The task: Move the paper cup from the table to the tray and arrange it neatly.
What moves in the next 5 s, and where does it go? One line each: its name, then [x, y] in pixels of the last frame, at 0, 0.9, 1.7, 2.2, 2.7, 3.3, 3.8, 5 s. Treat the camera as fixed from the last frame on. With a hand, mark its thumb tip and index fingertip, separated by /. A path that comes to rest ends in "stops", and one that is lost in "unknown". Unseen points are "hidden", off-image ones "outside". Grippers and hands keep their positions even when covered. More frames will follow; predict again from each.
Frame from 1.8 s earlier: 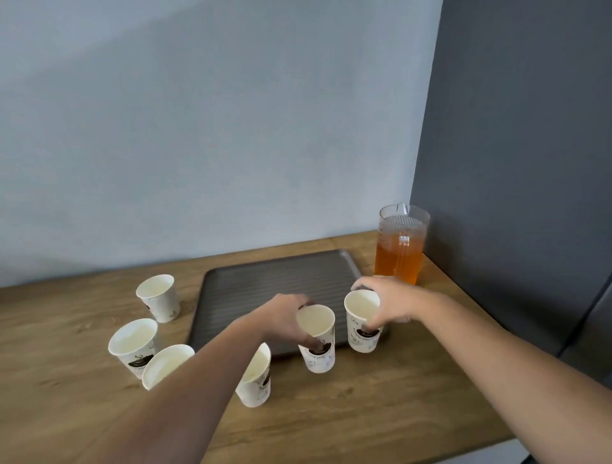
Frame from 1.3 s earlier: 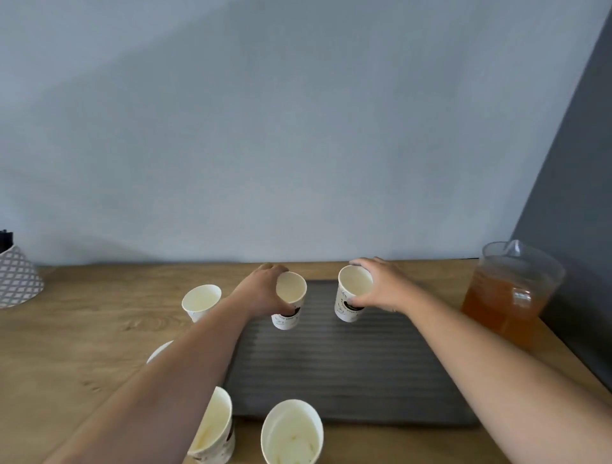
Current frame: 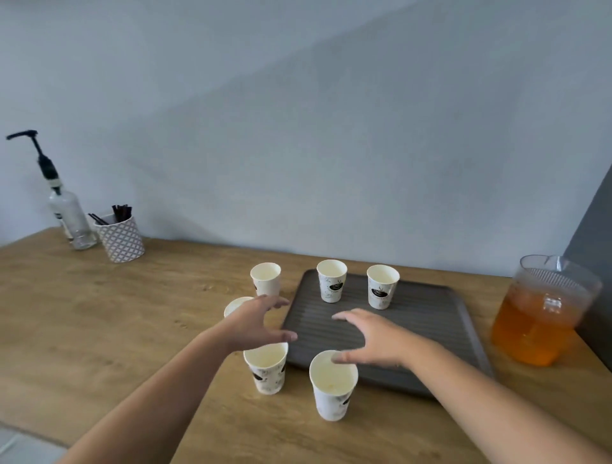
white paper cup: [267, 365] [309, 314] [322, 313] stops
white paper cup: [333, 385] [368, 314] [384, 319] stops
white paper cup: [236, 307] [236, 307] [236, 307] [236, 307] [240, 312] [318, 237] [424, 268] [436, 289]
white paper cup: [266, 279] [266, 279] [266, 279] [266, 279] [263, 281] [375, 230] [453, 315] [444, 329]
left hand: [299, 341]/[290, 299] [315, 319]/[316, 282] [318, 308]/[313, 261] [253, 330]/[248, 285] [247, 322]/[245, 291] [330, 244]/[323, 211] [431, 279]/[422, 244] [439, 294]/[432, 267]
right hand: [330, 357]/[329, 313] [363, 321]/[360, 279] [351, 293]/[356, 264] [272, 275]/[280, 252] [256, 285]/[263, 259] [364, 234]/[378, 204] [443, 320]/[452, 283] [443, 347]/[445, 310]

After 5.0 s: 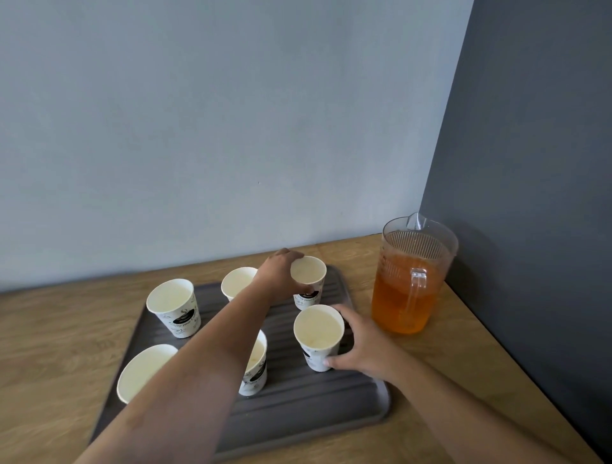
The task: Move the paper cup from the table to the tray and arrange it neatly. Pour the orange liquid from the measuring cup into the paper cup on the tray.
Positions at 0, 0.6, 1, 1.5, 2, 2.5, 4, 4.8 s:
clear measuring jug: [411, 276] [411, 276] [411, 276] [411, 276] [436, 284] [439, 285] [379, 262] [379, 259]
left hand: [313, 286]/[301, 252] [283, 290]/[274, 244] [321, 309]/[312, 258] [394, 279]/[376, 237] [435, 294]/[407, 257] [455, 300]/[411, 256] [313, 283]/[300, 253] [314, 283]/[300, 254]
right hand: [320, 364]/[318, 311] [321, 352]/[323, 293] [376, 313]/[381, 287] [409, 289]/[406, 288] [469, 276]/[468, 304] [477, 257]/[481, 279] [383, 217]/[396, 237] [370, 218]/[392, 226]

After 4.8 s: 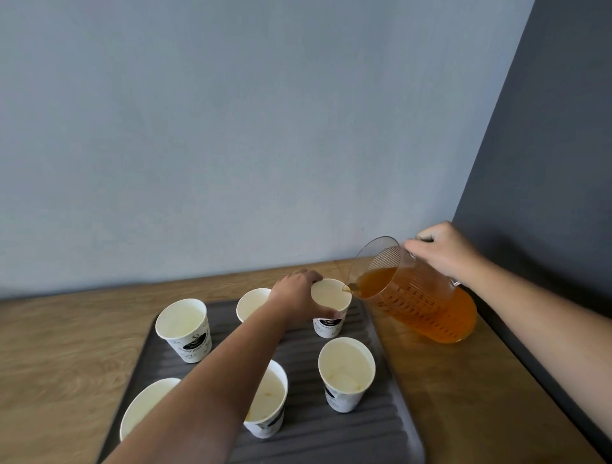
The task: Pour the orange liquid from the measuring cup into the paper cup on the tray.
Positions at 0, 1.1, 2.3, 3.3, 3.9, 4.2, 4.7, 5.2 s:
clear measuring jug: [415, 292] [419, 287] [420, 283] [417, 283] [415, 286] [412, 286] [444, 316] [469, 366]
left hand: [337, 312]/[321, 276] [338, 315]/[321, 277] [340, 316]/[321, 277] [341, 315]/[322, 277] [340, 315]/[321, 277] [341, 314]/[321, 274] [348, 364]/[327, 300] [357, 399]/[338, 328]
right hand: [403, 244]/[430, 254] [403, 241]/[435, 246] [399, 237]/[434, 243] [396, 234]/[428, 241] [401, 236]/[431, 247] [415, 233]/[432, 249] [456, 250]/[477, 278] [461, 291]/[501, 327]

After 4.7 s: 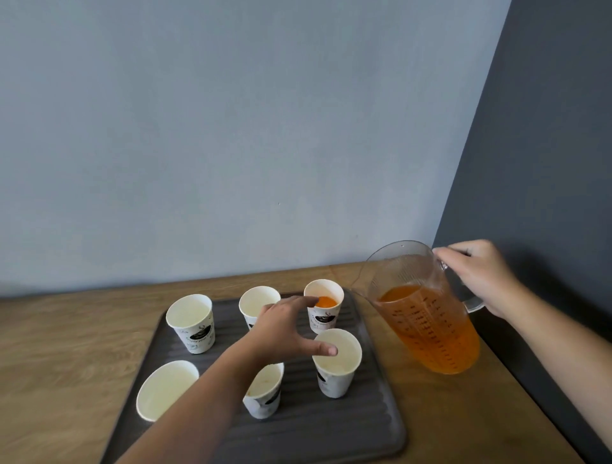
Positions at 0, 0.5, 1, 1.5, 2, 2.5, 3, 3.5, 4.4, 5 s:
clear measuring jug: [422, 308] [440, 348] [438, 347] [437, 344] [438, 342] [439, 342] [439, 340] [441, 337] [439, 339] [437, 347]
left hand: [337, 348]/[320, 294] [345, 379]/[330, 320] [345, 375]/[332, 321] [345, 375]/[332, 321] [345, 376]/[331, 318] [345, 376]/[333, 319] [345, 376]/[332, 318] [344, 377]/[331, 319] [344, 377]/[330, 319] [341, 380]/[325, 310]
right hand: [431, 250]/[450, 274] [434, 284]/[465, 313] [423, 288]/[448, 315] [413, 286]/[449, 307] [412, 285]/[450, 304] [412, 285]/[450, 302] [408, 283]/[450, 297] [409, 283]/[451, 292] [412, 283]/[454, 297] [436, 283]/[459, 309]

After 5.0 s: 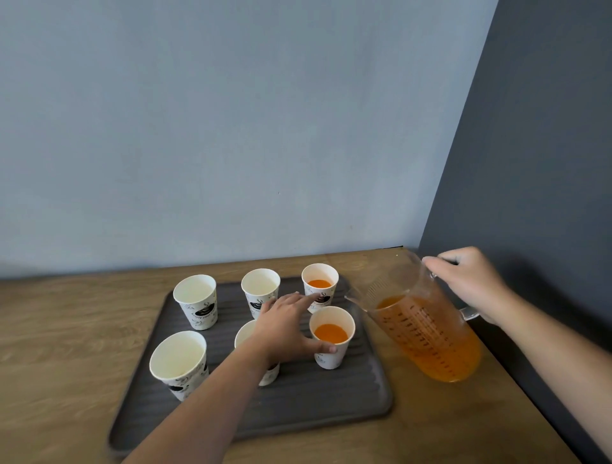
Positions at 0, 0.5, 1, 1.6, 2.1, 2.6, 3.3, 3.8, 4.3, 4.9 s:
clear measuring jug: [421, 317] [413, 347] [363, 381] [344, 385] [344, 379] [346, 376] [351, 368] [354, 363] [351, 362] [346, 354]
left hand: [335, 347]/[321, 288] [278, 378]/[269, 298] [267, 367]/[264, 312] stops
right hand: [422, 261]/[441, 283] [409, 270]/[438, 299] [347, 295]/[387, 327] [322, 298]/[361, 317] [314, 292]/[351, 310] [314, 288]/[355, 304] [314, 283]/[357, 299] [315, 281]/[357, 293] [314, 279]/[354, 297] [337, 267]/[355, 300]

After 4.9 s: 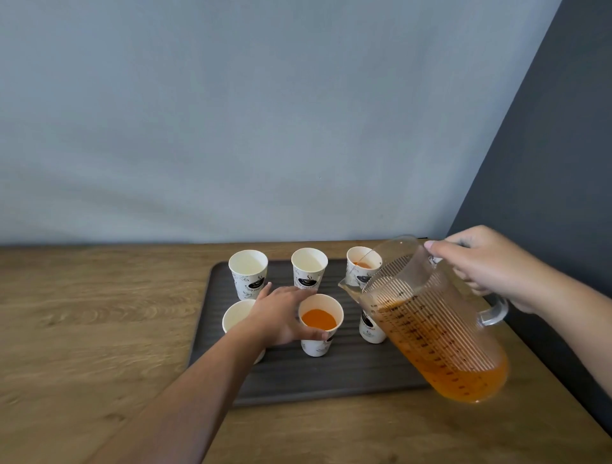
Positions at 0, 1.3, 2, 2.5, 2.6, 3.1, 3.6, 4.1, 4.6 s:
clear measuring jug: [431, 320] [360, 205] [346, 217] [342, 221] [342, 220] [346, 220] [348, 217] stops
left hand: [329, 333]/[317, 284] [322, 277]/[301, 242] [317, 273]/[302, 249] stops
right hand: [422, 242]/[440, 271] [355, 168]/[379, 181] [338, 187]/[359, 194] [330, 191]/[348, 201] [331, 191]/[349, 201] [334, 192]/[354, 199] [335, 189]/[356, 195] stops

